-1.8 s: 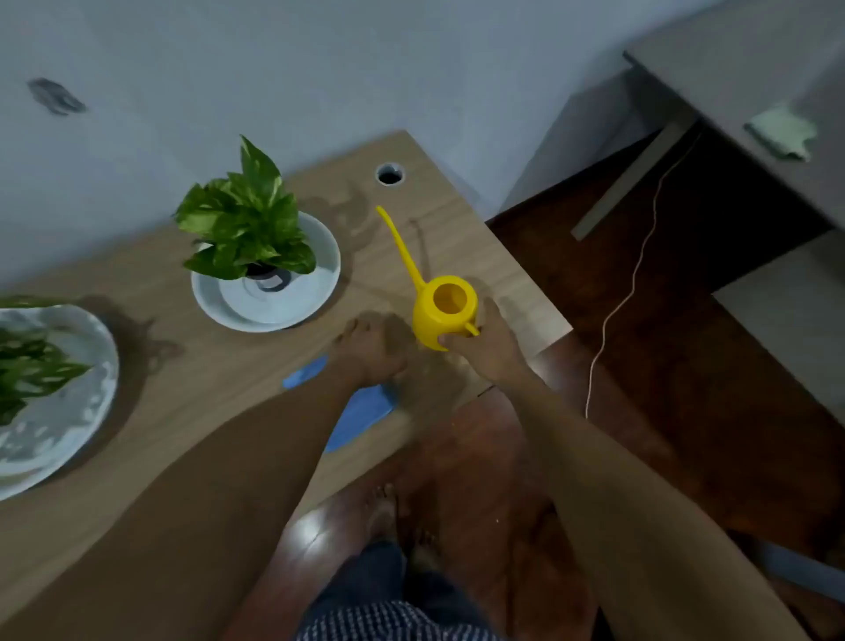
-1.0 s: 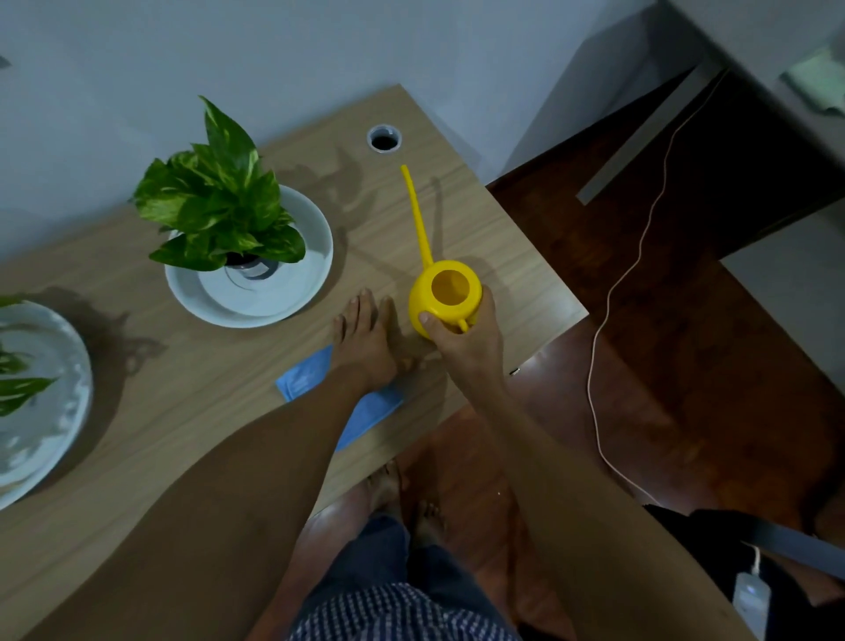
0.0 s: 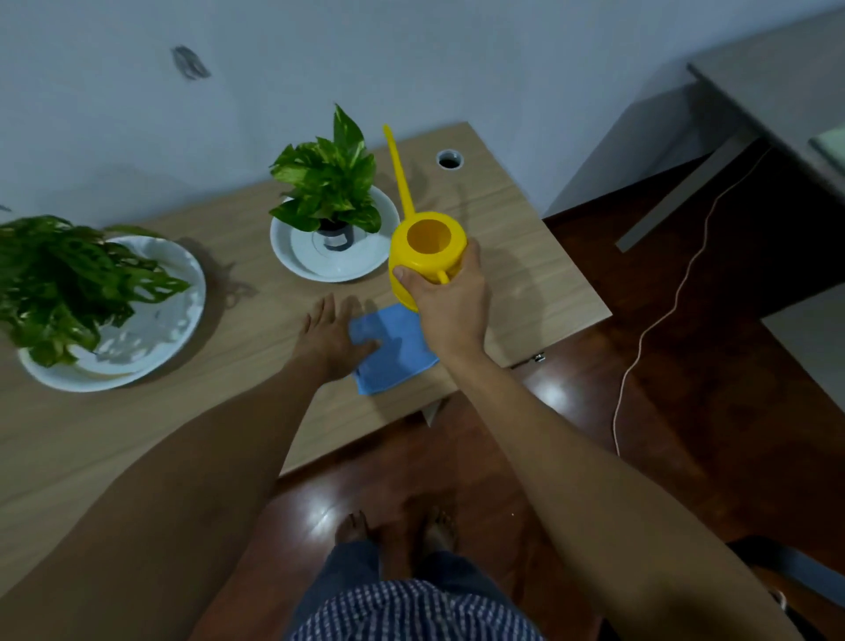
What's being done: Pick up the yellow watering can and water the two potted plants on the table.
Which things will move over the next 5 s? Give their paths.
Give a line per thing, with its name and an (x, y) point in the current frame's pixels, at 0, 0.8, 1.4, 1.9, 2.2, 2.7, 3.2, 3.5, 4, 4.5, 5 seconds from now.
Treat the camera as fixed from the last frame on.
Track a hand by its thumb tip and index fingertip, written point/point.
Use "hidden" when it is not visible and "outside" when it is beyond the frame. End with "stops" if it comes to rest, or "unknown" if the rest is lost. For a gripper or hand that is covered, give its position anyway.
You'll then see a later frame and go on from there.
yellow watering can: (425, 255) (305, 268) (294, 259) (292, 263) (313, 253) (293, 246) (318, 262) (324, 242) (289, 264) (331, 254) (296, 254)
left hand: (379, 339)/(349, 294) (316, 372)/(295, 330) stops
right hand: (402, 270)/(445, 249) (274, 258)/(338, 243) (256, 238)/(326, 228) (259, 245)/(317, 234) (274, 234)/(340, 221) (252, 228)/(314, 210) (284, 240)/(339, 225) (276, 218)/(358, 192) (262, 247)/(307, 243) (292, 228)/(364, 205) (251, 234)/(327, 218)

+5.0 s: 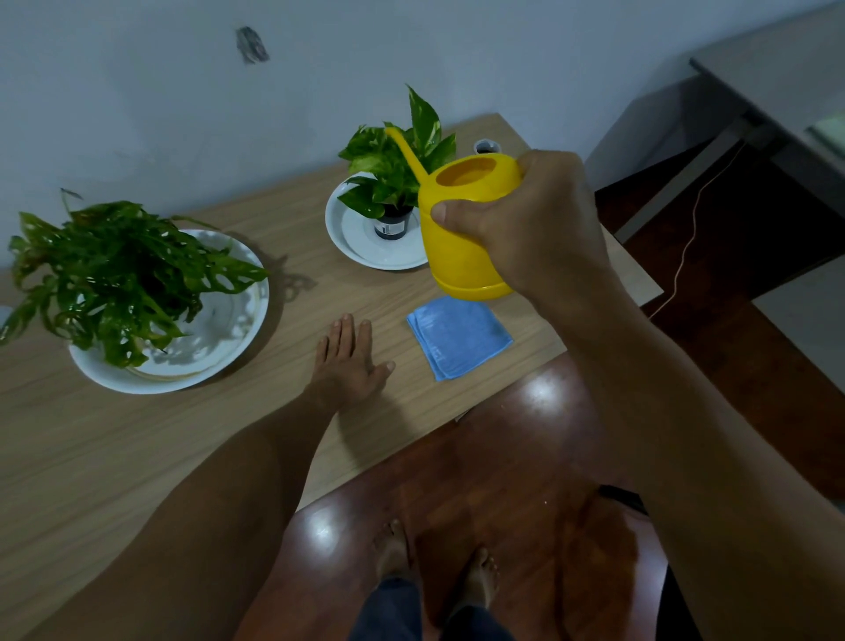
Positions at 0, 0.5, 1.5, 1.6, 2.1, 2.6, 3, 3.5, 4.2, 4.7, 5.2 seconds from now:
yellow watering can: (466, 217) (496, 231) (486, 235) (497, 233) (479, 225) (354, 230) (172, 330) (151, 352) (106, 315) (171, 310) (119, 308)
left hand: (391, 361)/(363, 321) (390, 362)/(362, 320) (390, 361)/(362, 321) (390, 361)/(362, 320) (389, 361)/(362, 319) (290, 404)/(247, 375) (224, 436)/(174, 416) (224, 436)/(170, 421) stops
right hand: (433, 194)/(491, 181) (470, 205)/(524, 200) (458, 214)/(512, 207) (469, 213)/(520, 204) (451, 201)/(502, 191) (307, 215)/(363, 177) (109, 336)/(167, 277) (96, 352)/(151, 327) (19, 321)/(120, 256) (92, 318)/(188, 255) (33, 314)/(130, 251)

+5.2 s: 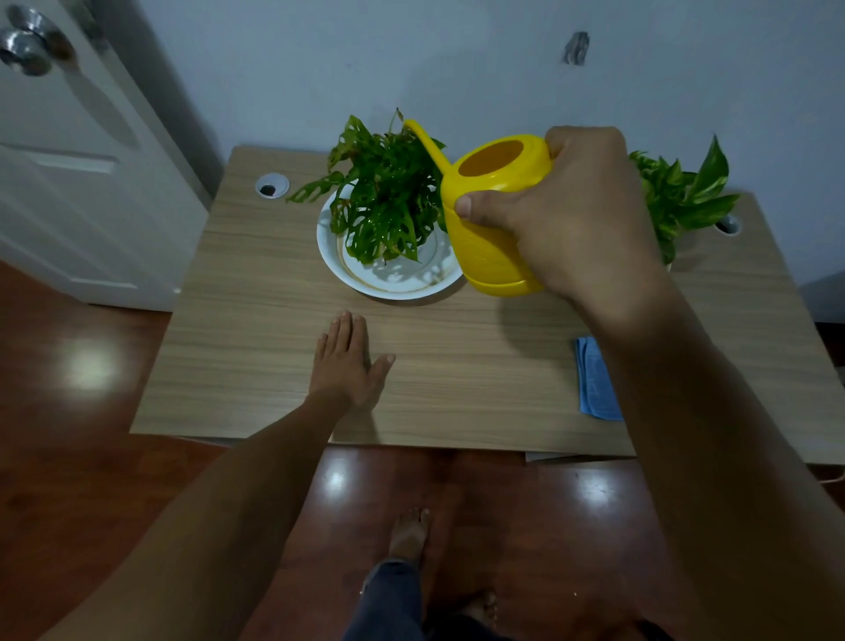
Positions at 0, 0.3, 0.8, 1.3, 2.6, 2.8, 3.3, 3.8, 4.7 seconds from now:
yellow watering can: (492, 210) (475, 217) (510, 220) (481, 203) (508, 199) (492, 191) (522, 251) (602, 286) (810, 362)
left hand: (388, 352)/(354, 316) (388, 352)/(353, 316) (388, 352)/(354, 316) (388, 352)/(354, 316) (388, 351)/(354, 316) (388, 351)/(354, 316) (406, 350)/(372, 312) (517, 346)/(481, 301) (724, 382)/(677, 330)
right hand: (453, 187)/(520, 172) (437, 196)/(502, 182) (471, 199)/(535, 179) (444, 189)/(511, 169) (472, 180)/(543, 159) (456, 176)/(524, 159) (500, 239)/(534, 206) (631, 303)/(656, 269) outside

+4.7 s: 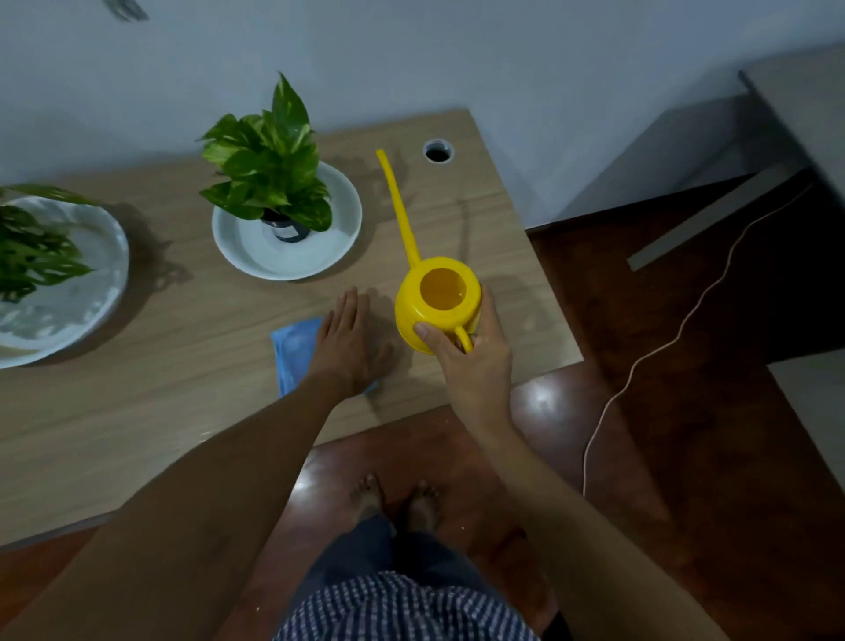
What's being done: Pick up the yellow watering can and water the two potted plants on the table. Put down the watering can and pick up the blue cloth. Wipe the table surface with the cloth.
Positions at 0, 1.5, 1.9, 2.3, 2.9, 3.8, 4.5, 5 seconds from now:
yellow watering can: (436, 303) (459, 308) stops
folded blue cloth: (301, 353) (301, 353) (324, 359) (321, 360) (227, 354) (160, 324) (153, 232) (129, 334)
left hand: (390, 341)/(361, 294) (375, 340)/(360, 318) (291, 347)/(277, 323) (292, 355)/(295, 342) (183, 345)/(176, 347) (50, 401)/(31, 404) (52, 394)/outside (48, 397)/outside
right hand: (419, 321)/(462, 283) (421, 312)/(438, 289) (356, 330)/(363, 320) (355, 335)/(356, 324) (258, 312)/(264, 307) (154, 337)/(181, 306) (153, 268)/(144, 226) (110, 354)/(127, 321)

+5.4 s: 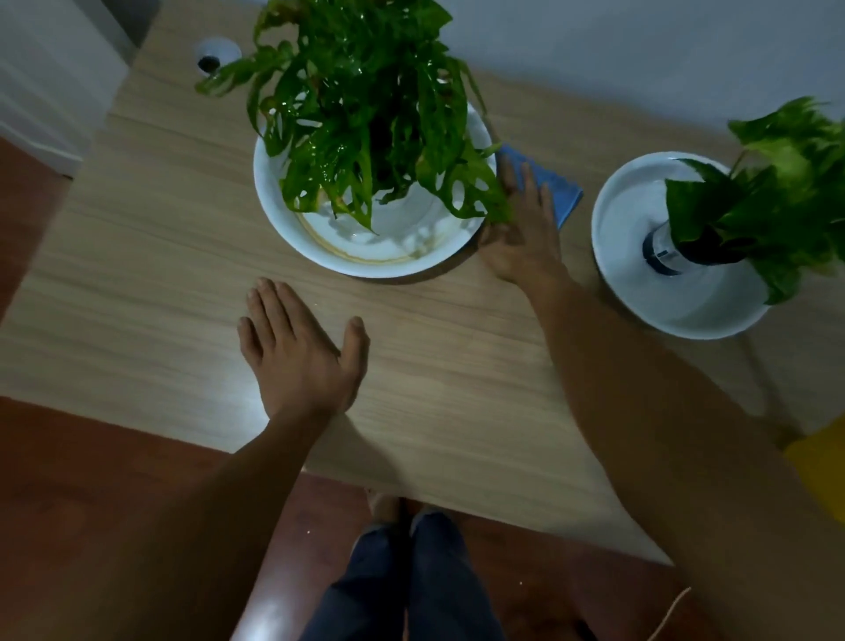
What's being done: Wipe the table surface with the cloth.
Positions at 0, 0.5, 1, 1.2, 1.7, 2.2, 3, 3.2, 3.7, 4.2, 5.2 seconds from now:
folded blue cloth: (535, 189) (536, 201) (391, 331) (311, 317) (216, 185) (242, 83) (210, 126) (209, 190) (310, 308) (528, 266) (637, 373)
left hand: (349, 320)/(273, 287) (351, 318)/(273, 286) (247, 304)/(196, 259) (180, 282)/(139, 232) (123, 259)/(93, 215) (126, 258)/(94, 213) (124, 256)/(92, 211) (123, 256)/(93, 212) (199, 318)/(176, 270) (443, 362)/(410, 313) (551, 386)/(530, 321)
right hand: (479, 220)/(491, 168) (480, 224)/(489, 179) (346, 330)/(383, 293) (264, 324)/(303, 285) (180, 192)/(222, 157) (221, 88)/(263, 66) (181, 133)/(211, 99) (176, 209)/(196, 169) (272, 333)/(282, 286) (490, 275)/(500, 236) (596, 378)/(609, 336)

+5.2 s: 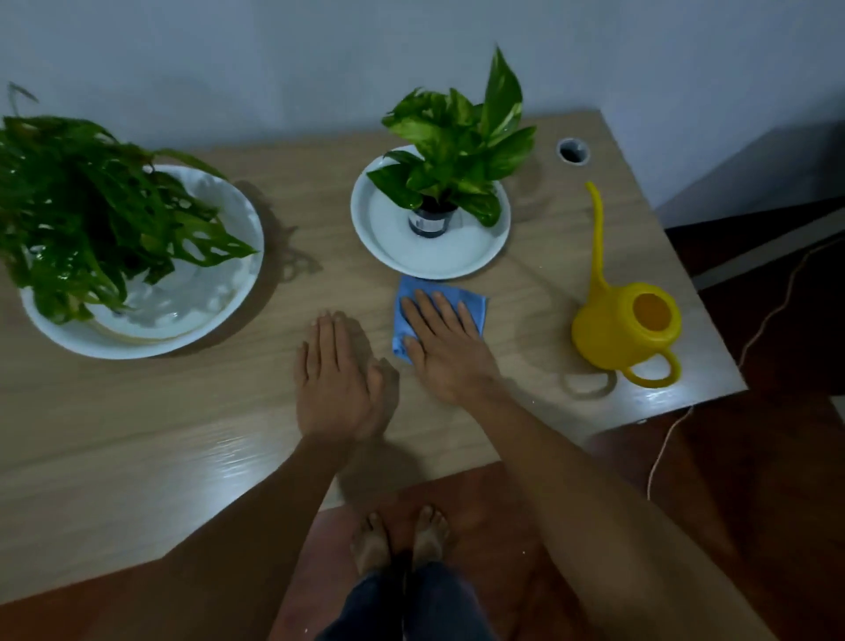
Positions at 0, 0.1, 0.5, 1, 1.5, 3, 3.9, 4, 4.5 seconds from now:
folded blue cloth: (438, 319) (470, 317) (530, 265) (541, 186) (543, 250) (365, 392) (218, 459) (237, 423) (118, 411)
left hand: (371, 361)/(334, 319) (398, 353)/(363, 311) (460, 331)/(430, 294) (465, 330)/(437, 296) (465, 331)/(439, 292) (270, 417)/(254, 370) (110, 483)/(66, 450) (88, 494)/(39, 463) outside
right hand: (412, 337)/(413, 301) (444, 332)/(446, 298) (501, 267)/(513, 241) (512, 190)/(523, 168) (516, 253)/(533, 230) (356, 426)/(337, 387) (215, 506)/(178, 477) (241, 459)/(203, 438) (98, 448)/(75, 413)

